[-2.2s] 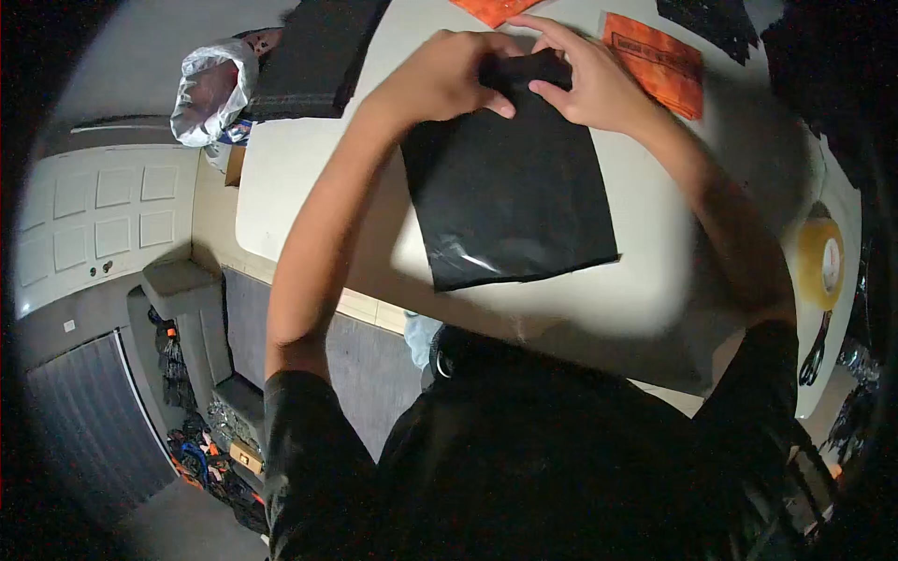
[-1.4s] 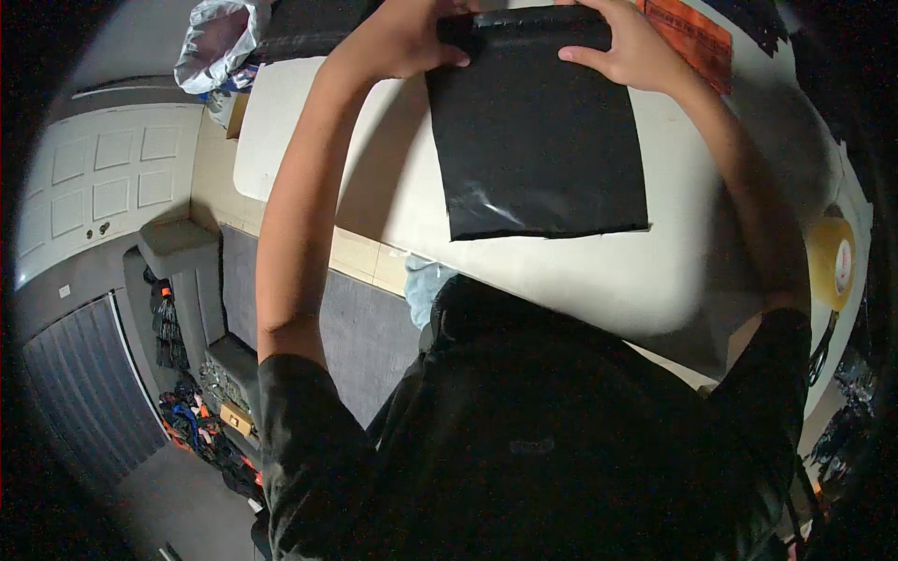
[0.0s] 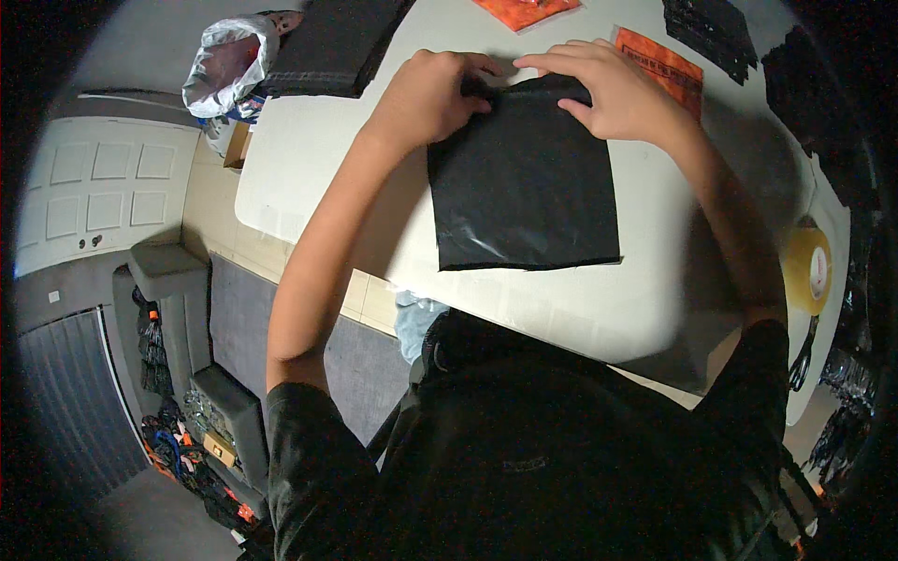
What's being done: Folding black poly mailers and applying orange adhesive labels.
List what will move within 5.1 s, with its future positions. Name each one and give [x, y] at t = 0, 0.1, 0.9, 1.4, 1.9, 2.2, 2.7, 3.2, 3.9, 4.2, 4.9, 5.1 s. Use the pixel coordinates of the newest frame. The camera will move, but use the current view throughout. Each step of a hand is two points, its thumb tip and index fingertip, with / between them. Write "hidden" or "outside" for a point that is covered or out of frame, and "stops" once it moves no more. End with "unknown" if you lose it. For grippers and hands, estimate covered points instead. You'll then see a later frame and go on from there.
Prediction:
left hand: [479, 105]/[494, 74] [480, 105]/[496, 73] [478, 104]/[486, 75] [478, 106]/[484, 75] [453, 120]/[460, 77] [448, 122]/[454, 67] [451, 117]/[461, 61] [447, 120]/[463, 64] [437, 121]/[468, 87] [432, 130]/[465, 99] stops
right hand: [566, 97]/[522, 61] [565, 100]/[516, 67] [567, 108]/[528, 62] [569, 112]/[527, 69] [570, 106]/[530, 69] [569, 107]/[522, 70] [570, 109]/[527, 70] [566, 107]/[520, 73] [585, 122]/[528, 86] [566, 148]/[535, 90] [573, 145]/[571, 82] [536, 159]/[521, 96]

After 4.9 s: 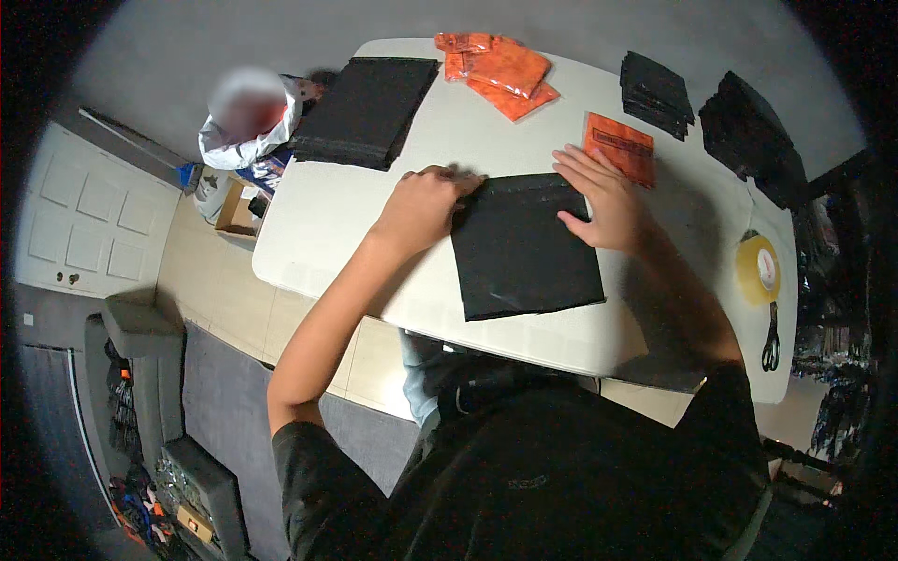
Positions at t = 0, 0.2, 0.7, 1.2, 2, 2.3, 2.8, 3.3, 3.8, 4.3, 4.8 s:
left hand: [450, 207]/[477, 179] [452, 208]/[477, 181] [455, 205]/[478, 177] [453, 211]/[480, 175] [452, 210]/[476, 183] [440, 213]/[461, 190] [525, 218]/[530, 169] unknown
right hand: [562, 213]/[558, 164] [533, 228]/[522, 177] [578, 199]/[566, 177] [566, 200]/[556, 183] [490, 239]/[499, 176] [534, 234]/[549, 175] [546, 233]/[562, 176] [547, 228]/[567, 175] [557, 234]/[587, 176] [548, 245]/[562, 186] [596, 174]/[612, 133]

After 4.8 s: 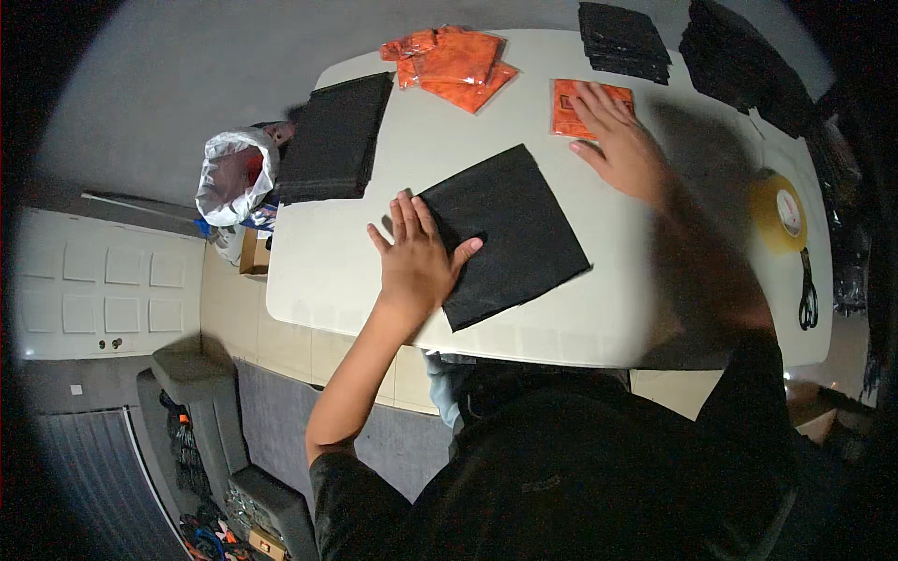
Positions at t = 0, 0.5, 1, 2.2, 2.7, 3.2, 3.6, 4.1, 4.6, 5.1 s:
black poly mailer: [501, 236] [486, 233] [490, 236] [468, 225] [464, 227] [480, 215] [489, 225] [511, 238] [510, 247] [514, 259]
left hand: [476, 245]/[410, 200] [579, 282]/[554, 244] [554, 284]/[562, 260] [515, 254]/[510, 255] [517, 259]/[513, 255] [458, 288]/[446, 279] [471, 274]/[466, 287] [518, 280]/[502, 279] [494, 267]/[502, 266] [502, 276]/[501, 272]
right hand: [572, 144]/[578, 95] [559, 112]/[548, 85] [553, 120]/[549, 85] [534, 249]/[528, 228] [531, 254]/[545, 230] [548, 155]/[548, 157] [540, 171]/[534, 135] [513, 272]/[529, 253] [514, 280]/[526, 256] [525, 307]/[485, 247]

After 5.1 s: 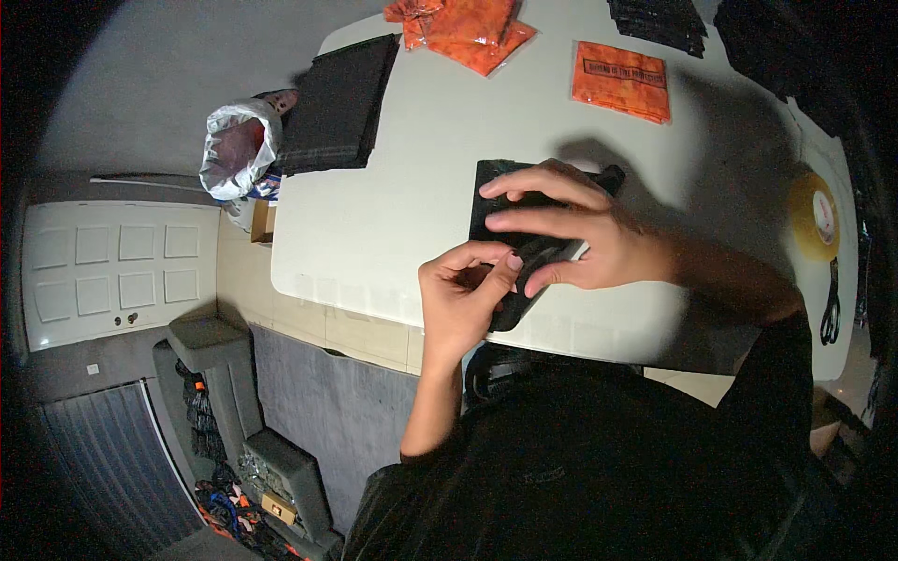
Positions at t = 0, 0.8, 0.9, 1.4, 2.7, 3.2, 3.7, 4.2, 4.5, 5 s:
black poly mailer: [526, 241] [491, 227] [483, 222] [484, 213] [487, 210] [519, 212] [497, 189] [521, 199] [526, 207] [517, 207]
orange packet with black print: [620, 81] [620, 81] [620, 81] [620, 81] [607, 118] [547, 158] hidden hidden hidden hidden
left hand: [512, 258]/[512, 253] [397, 205]/[395, 206] [367, 192]/[365, 196] [384, 228]/[378, 233] [474, 206]/[465, 225] [496, 168]/[480, 192] [602, 149]/[581, 163] [477, 296]/[413, 204] [491, 289]/[443, 208] [502, 294]/[452, 198]
right hand: [535, 294]/[492, 229] [552, 300]/[569, 265] [552, 300]/[567, 267] [560, 154]/[587, 143] [626, 80]/[610, 64] [570, 126]/[538, 112] [553, 170]/[534, 183] [527, 223]/[512, 229] [535, 223]/[523, 226] [524, 222]/[512, 220]

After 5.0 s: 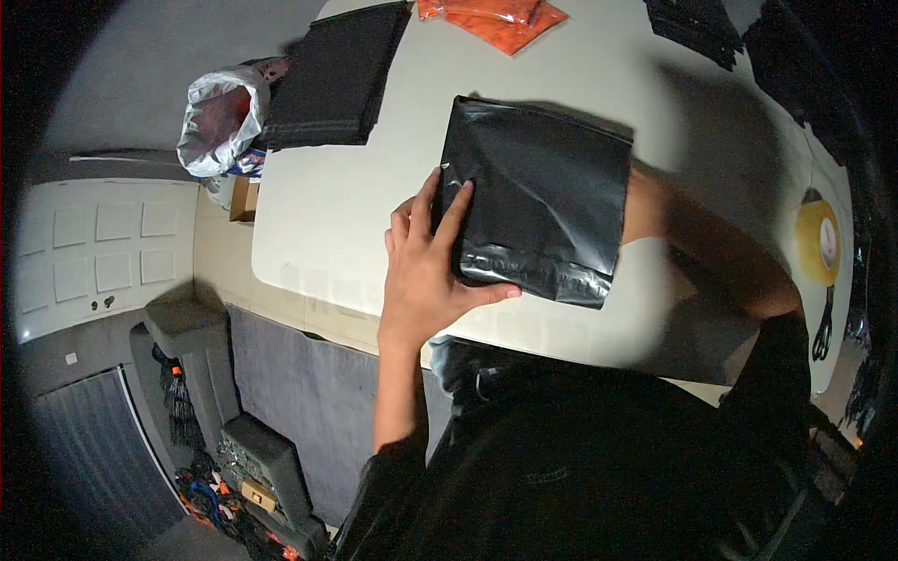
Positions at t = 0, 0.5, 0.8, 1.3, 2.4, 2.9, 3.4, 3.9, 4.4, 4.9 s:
black poly mailer: [535, 201] [526, 192] [524, 194] [527, 195] [530, 200] [530, 206] [524, 194] [520, 198] stops
left hand: [514, 294]/[467, 187] [574, 319]/[581, 300] [560, 317]/[578, 305] [586, 315]/[603, 288] [435, 212]/[415, 184] [429, 188]/[423, 182] [427, 173]/[416, 151] [522, 204]/[507, 151] [524, 198]/[481, 132] [543, 212]/[488, 148]
right hand: [539, 216]/[523, 213] [556, 221]/[538, 208] [553, 221]/[536, 204] [544, 227]/[529, 202] [530, 228]/[516, 194] [534, 216]/[520, 178] [588, 130]/[574, 104] [478, 198]/[445, 138] [495, 214]/[482, 128] [515, 161]/[505, 108]

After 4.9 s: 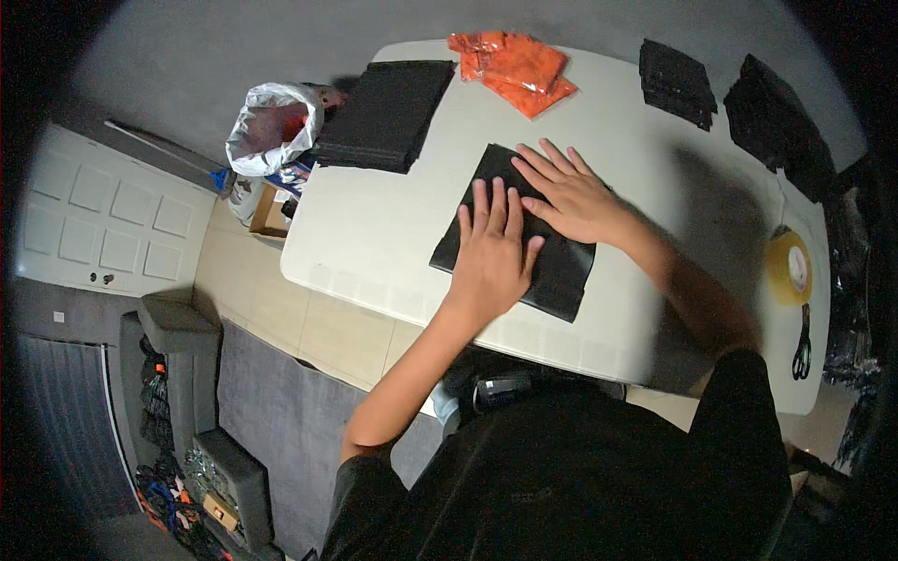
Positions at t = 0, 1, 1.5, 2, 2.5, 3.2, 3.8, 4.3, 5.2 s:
black poly mailer: [525, 234] [516, 225] [501, 236] [498, 242] [498, 244] [501, 242] [502, 241] [510, 237] [518, 163]
left hand: [546, 245]/[506, 189] [525, 328]/[491, 293] [467, 200]/[427, 163] [459, 192]/[440, 166] [455, 186]/[442, 166] [539, 220]/[527, 167] [535, 221]/[537, 162] [559, 206]/[548, 182] [487, 177]/[461, 146]
right hand: [525, 204]/[522, 160] [565, 309]/[564, 287] [576, 223]/[595, 216] [565, 209]/[581, 171] [564, 208]/[581, 175] [562, 198]/[577, 180] [564, 193]/[577, 183] [553, 191]/[560, 169] [591, 134]/[577, 111]

